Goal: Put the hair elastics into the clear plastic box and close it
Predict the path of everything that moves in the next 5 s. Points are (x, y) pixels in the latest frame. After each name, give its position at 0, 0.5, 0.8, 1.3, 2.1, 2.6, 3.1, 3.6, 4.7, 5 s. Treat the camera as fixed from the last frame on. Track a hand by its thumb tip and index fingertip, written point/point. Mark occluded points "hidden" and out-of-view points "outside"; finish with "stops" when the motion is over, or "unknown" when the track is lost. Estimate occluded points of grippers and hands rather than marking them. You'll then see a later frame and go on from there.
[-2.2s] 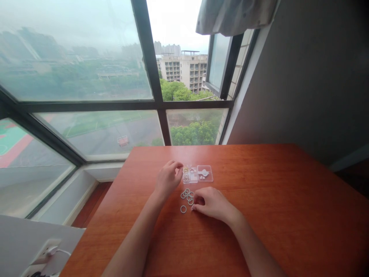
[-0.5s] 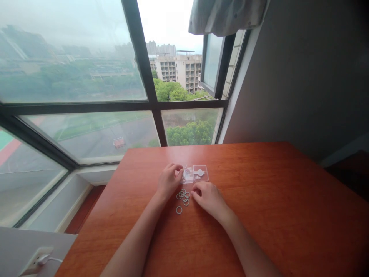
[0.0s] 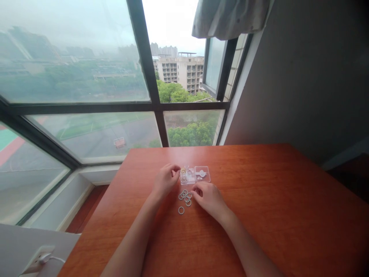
pale hair elastic: (189, 195) (190, 197) (191, 198) (191, 200) (197, 180) (193, 179) hidden hidden hidden hidden
pale hair elastic: (187, 199) (187, 199) (187, 199) (187, 199) (187, 199) (187, 199) (187, 199) (186, 202) (196, 180) (192, 177)
left hand: (178, 171)/(180, 172) (178, 173)/(181, 172) (178, 173)/(181, 173) (179, 173)/(181, 173) (193, 184)/(197, 184) (190, 182)/(193, 183) (180, 172)/(181, 172) (178, 172)/(180, 172) (194, 182)/(196, 182) (191, 178)/(193, 179)
right hand: (193, 192)/(193, 194) (192, 196)/(192, 197) (195, 197)/(193, 199) (195, 198)/(188, 198) (199, 183)/(197, 184) (199, 183)/(197, 181) (195, 194)/(194, 196) (189, 202)/(189, 201) (198, 182)/(199, 185) (198, 182)/(198, 184)

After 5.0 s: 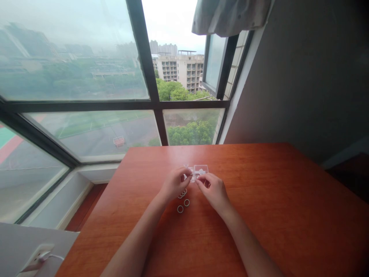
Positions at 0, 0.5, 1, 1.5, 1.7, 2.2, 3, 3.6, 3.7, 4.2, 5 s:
pale hair elastic: (187, 202) (187, 202) (187, 202) (189, 200) (194, 187) (195, 177) hidden hidden hidden hidden hidden
left hand: (191, 177)/(193, 178) (182, 172)/(184, 172) (179, 175)/(181, 171) (180, 174)/(182, 172) (184, 176)/(186, 174) (192, 178)/(193, 180) (177, 169)/(179, 168) (177, 169)/(179, 168) stops
right hand: (198, 181)/(198, 183) (195, 188)/(194, 190) (190, 203)/(189, 201) (191, 199)/(190, 200) (195, 188)/(195, 190) (199, 181)/(198, 181) (188, 194)/(186, 190) (186, 195)/(184, 194) (187, 195)/(185, 195) (187, 196)/(186, 195) (191, 194)/(190, 196)

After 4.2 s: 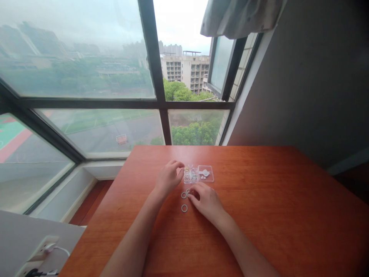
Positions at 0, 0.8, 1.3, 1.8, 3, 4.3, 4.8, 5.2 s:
pale hair elastic: (188, 193) (192, 193) (201, 179) (192, 173) hidden hidden hidden hidden
pale hair elastic: (188, 190) (188, 190) (188, 190) (188, 190) (190, 193) (191, 210) (197, 188) (200, 179)
left hand: (182, 169)/(184, 169) (183, 170)/(185, 170) (199, 181)/(200, 183) (190, 172)/(192, 173) (185, 170)/(188, 170) (185, 170)/(187, 171) (187, 172)/(189, 172) (198, 182)/(198, 184)
right hand: (191, 195)/(190, 195) (194, 193)/(194, 195) (201, 181)/(201, 184) (200, 183)/(200, 186) (193, 193)/(193, 194) (193, 205)/(193, 208) (198, 187)/(198, 189) (202, 181)/(202, 183)

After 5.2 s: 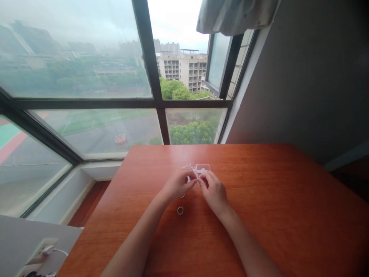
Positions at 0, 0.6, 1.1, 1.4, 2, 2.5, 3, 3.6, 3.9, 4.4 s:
pale hair elastic: (182, 195) (182, 195) (181, 195) (184, 196) (198, 178) (193, 175) hidden hidden hidden hidden
pale hair elastic: (180, 210) (180, 210) (180, 210) (180, 210) (180, 210) (180, 210) (180, 210) (185, 205) (198, 196) (199, 189)
left hand: (196, 181)/(196, 183) (187, 171)/(188, 169) (180, 168)/(182, 167) (180, 168)/(182, 168) (194, 179)/(196, 180) (191, 178)/(193, 179) (184, 173)/(186, 174) (182, 172)/(185, 173) (183, 172)/(185, 173) (186, 173)/(189, 173)
right hand: (200, 180)/(200, 182) (197, 185)/(197, 187) (184, 194)/(185, 194) (186, 195)/(185, 196) (200, 179)/(200, 182) (200, 178)/(199, 179) (193, 188)/(191, 190) (188, 203)/(187, 203) (200, 194)/(199, 195) (201, 188)/(201, 190)

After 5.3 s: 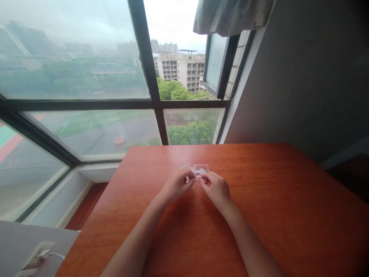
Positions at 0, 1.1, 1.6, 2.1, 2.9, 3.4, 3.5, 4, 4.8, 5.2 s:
pale hair elastic: (198, 179) (199, 193) (197, 181) (192, 176) hidden hidden hidden hidden hidden hidden
left hand: (193, 181)/(195, 184) (187, 178)/(191, 179) (193, 181)/(195, 184) (189, 177)/(190, 179) (185, 172)/(185, 171) (187, 182)/(183, 164) (187, 183)/(184, 165) (190, 186)/(187, 168) (192, 186)/(190, 169) (192, 184)/(193, 170)
right hand: (204, 181)/(202, 182) (200, 190)/(202, 193) (200, 184)/(200, 186) (201, 182)/(201, 184) (202, 179)/(200, 180) (201, 179)/(202, 167) (200, 180)/(201, 168) (203, 181)/(203, 168) (197, 181)/(196, 171) (195, 183)/(193, 175)

